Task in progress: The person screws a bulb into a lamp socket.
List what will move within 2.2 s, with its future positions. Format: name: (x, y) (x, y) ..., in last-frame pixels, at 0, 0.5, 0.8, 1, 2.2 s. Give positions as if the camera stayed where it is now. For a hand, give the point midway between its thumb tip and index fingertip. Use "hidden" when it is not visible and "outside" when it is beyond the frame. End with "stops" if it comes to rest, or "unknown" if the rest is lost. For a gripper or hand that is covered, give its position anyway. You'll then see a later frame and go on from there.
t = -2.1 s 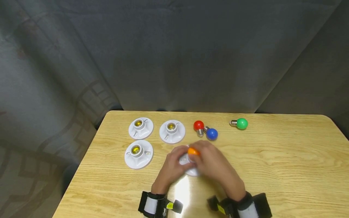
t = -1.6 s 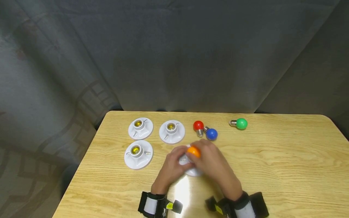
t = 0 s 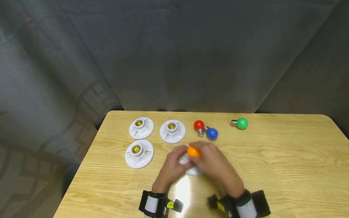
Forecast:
left hand: (197, 157) (196, 156) (189, 150) (181, 143) (173, 132)
right hand: (191, 154) (202, 142) (219, 135) (218, 135) (215, 132)

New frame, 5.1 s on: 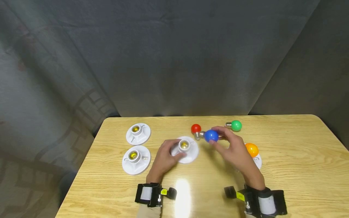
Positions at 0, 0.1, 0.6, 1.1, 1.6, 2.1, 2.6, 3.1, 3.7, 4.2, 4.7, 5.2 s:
blue light bulb: (210, 136) (206, 138) (196, 143) (194, 145) (193, 146) (193, 146) (193, 147) stops
white lamp socket: (185, 149) (187, 150) (191, 154) (192, 154) (191, 154) (191, 155) (192, 155) stops
left hand: (186, 149) (188, 151) (193, 152) (194, 152) (193, 152) (194, 153) (194, 153) stops
right hand: (214, 137) (208, 139) (196, 143) (194, 145) (192, 146) (192, 145) (192, 144) (191, 148) (191, 146) (192, 149) (193, 147) (192, 144)

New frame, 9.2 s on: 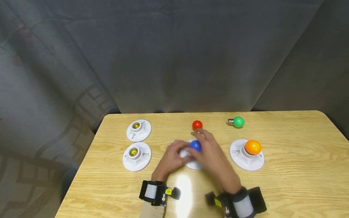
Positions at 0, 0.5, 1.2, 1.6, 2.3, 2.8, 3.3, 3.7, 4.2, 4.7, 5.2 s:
right hand: (192, 143) (193, 149) (193, 145) (192, 143) (192, 148) (193, 145) (193, 144) (192, 150) stops

